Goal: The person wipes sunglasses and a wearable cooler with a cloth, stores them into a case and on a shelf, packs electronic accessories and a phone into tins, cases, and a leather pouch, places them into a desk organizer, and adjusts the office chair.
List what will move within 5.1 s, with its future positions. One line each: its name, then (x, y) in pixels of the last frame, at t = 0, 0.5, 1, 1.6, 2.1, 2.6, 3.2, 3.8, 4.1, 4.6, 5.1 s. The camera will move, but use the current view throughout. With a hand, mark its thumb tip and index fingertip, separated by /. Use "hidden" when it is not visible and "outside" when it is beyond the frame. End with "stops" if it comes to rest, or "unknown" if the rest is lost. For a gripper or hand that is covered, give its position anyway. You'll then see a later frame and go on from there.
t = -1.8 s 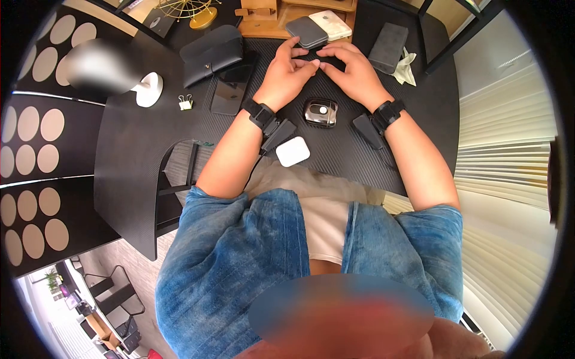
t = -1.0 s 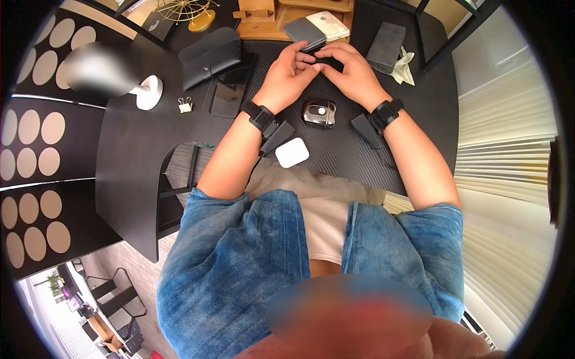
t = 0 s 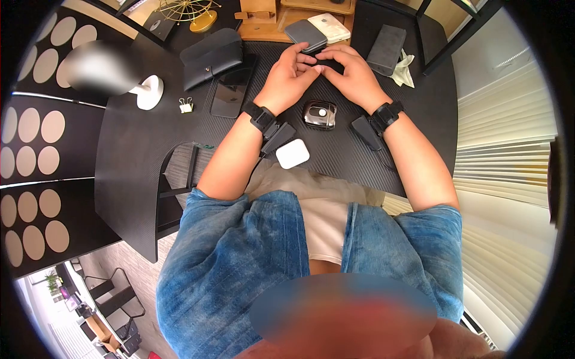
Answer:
left hand: (315, 70)/(305, 46) (315, 70)/(306, 47) (315, 70)/(307, 48) (316, 72)/(308, 49) (316, 73)/(309, 49) (316, 72)/(310, 49) (320, 72)/(309, 49) (320, 72)/(310, 49) (318, 72)/(311, 50) (320, 73)/(317, 61) (313, 66)/(308, 53)

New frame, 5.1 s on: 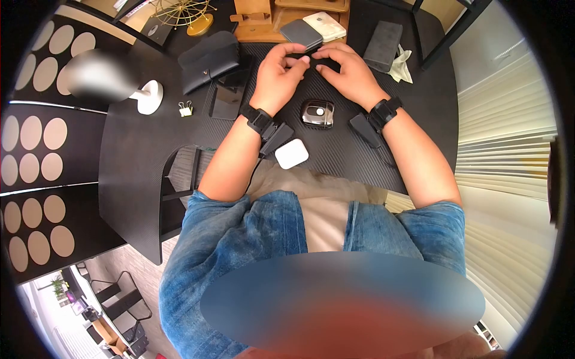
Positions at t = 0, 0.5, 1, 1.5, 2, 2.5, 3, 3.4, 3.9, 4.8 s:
gray metal tin: (301, 34) (302, 35) (300, 34) (297, 47) (296, 44) (294, 36) (288, 29) (288, 24) (289, 23) (287, 19)
cream white tin: (325, 26) (325, 26) (323, 26) (320, 25) (320, 26) (318, 26) (317, 23) stops
left hand: (309, 65)/(304, 53) (300, 60)/(289, 40) (307, 73)/(297, 44) (304, 68)/(295, 42) (309, 75)/(300, 45) (310, 67)/(295, 34) (303, 46)/(286, 23) (304, 53)/(291, 25) (299, 46)/(286, 23) (321, 119)/(328, 90)
right hand: (321, 68)/(318, 55) (321, 67)/(316, 53) (328, 57)/(326, 39) (325, 63)/(321, 42) (325, 64)/(323, 41) (325, 63)/(324, 38) (325, 65)/(323, 38) (321, 68)/(319, 40) (319, 68)/(320, 38) (329, 51)/(322, 49)

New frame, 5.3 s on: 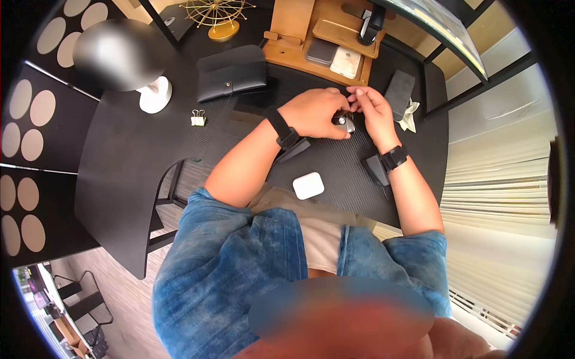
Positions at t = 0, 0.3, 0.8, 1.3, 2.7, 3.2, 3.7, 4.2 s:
black and silver compact gadget case: (342, 122) (346, 99) (349, 87) (348, 93) (349, 95) (352, 97) (349, 96) (348, 95)
left hand: (344, 137)/(343, 113) (352, 115)/(341, 97) (349, 88)/(347, 80) (351, 92)/(350, 78) (351, 84)/(355, 84) (355, 81)/(357, 85) (350, 82)/(354, 84) (348, 83)/(356, 83)
right hand: (357, 93)/(348, 90) (364, 90)/(351, 88) (347, 101)/(354, 77) (361, 91)/(352, 88) (355, 96)/(355, 89) stops

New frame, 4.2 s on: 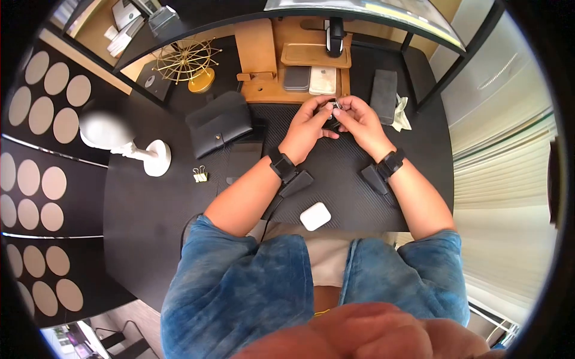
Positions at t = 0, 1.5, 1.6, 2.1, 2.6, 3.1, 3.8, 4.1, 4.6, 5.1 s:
left hand: (327, 105)/(336, 101) (324, 100)/(333, 110) (324, 101)/(333, 110) (329, 103)/(333, 111) (331, 104)/(334, 111) (328, 102)/(333, 111) (332, 105)/(332, 104) (332, 104)/(335, 107) (326, 103)/(331, 107) (337, 116)/(332, 100)

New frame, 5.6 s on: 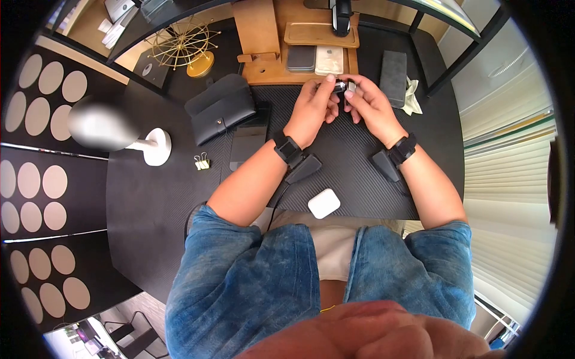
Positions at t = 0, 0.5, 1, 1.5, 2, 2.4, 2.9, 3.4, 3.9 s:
left hand: (330, 79)/(336, 86) (322, 73)/(339, 91) (327, 75)/(343, 95) (330, 78)/(343, 92) (331, 79)/(344, 87) (342, 91)/(341, 82) (346, 95)/(338, 81) (339, 91)/(338, 81) (335, 87)/(338, 82)
right hand: (347, 92)/(340, 79) (342, 101)/(341, 82) (341, 106)/(337, 82) (342, 101)/(338, 85) (349, 91)/(340, 85) stops

